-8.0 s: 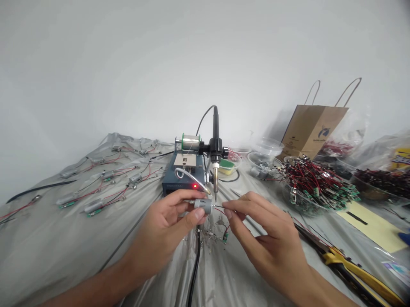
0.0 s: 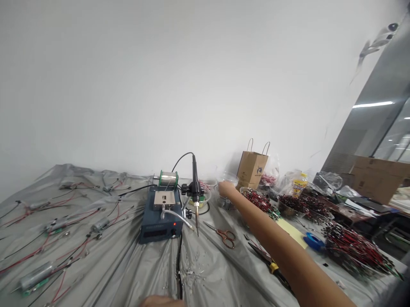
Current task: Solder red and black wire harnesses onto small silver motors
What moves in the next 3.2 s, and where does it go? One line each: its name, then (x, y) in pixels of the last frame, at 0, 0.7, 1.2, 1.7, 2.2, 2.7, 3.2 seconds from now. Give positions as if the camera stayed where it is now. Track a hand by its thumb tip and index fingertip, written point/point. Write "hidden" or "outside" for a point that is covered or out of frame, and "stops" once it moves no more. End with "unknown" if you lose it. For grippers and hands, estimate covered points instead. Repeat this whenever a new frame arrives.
small silver motor: hidden (218, 237) (195, 287) (193, 281) (192, 285) hidden hidden
red and black wire harness with green board: hidden hidden outside (194, 302) (209, 302) (205, 305) outside

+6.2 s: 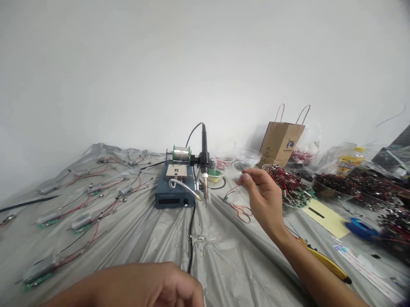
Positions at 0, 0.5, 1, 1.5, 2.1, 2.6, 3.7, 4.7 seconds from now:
small silver motor: hidden hidden (185, 301) (183, 239) (191, 236) (192, 214) (195, 210) (196, 210)
red and black wire harness with green board: (233, 188) (232, 193) (232, 189) (242, 200) (242, 223) (230, 217) (220, 218) (220, 216)
right hand: (244, 174)/(244, 173) (243, 173)/(243, 174) (242, 176)/(242, 176) (239, 184)/(238, 185) (228, 220)/(223, 225) (228, 203)/(225, 206) (220, 207)/(216, 210) (219, 207)/(216, 211)

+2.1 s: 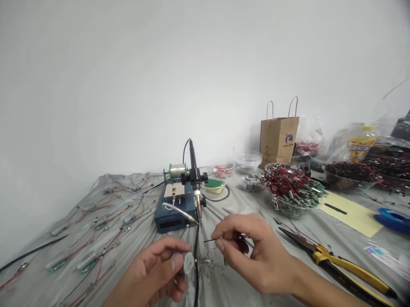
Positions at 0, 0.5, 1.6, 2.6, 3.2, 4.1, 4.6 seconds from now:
small silver motor: (186, 263) (187, 237) (191, 232) stops
red and black wire harness with green board: (236, 241) (225, 235) (217, 236) stops
left hand: (186, 250)/(188, 248) (194, 234)/(192, 226) (193, 233)/(191, 223) stops
right hand: (221, 240)/(216, 246) (221, 219)/(218, 224) (216, 224)/(212, 229) (215, 224)/(211, 229) stops

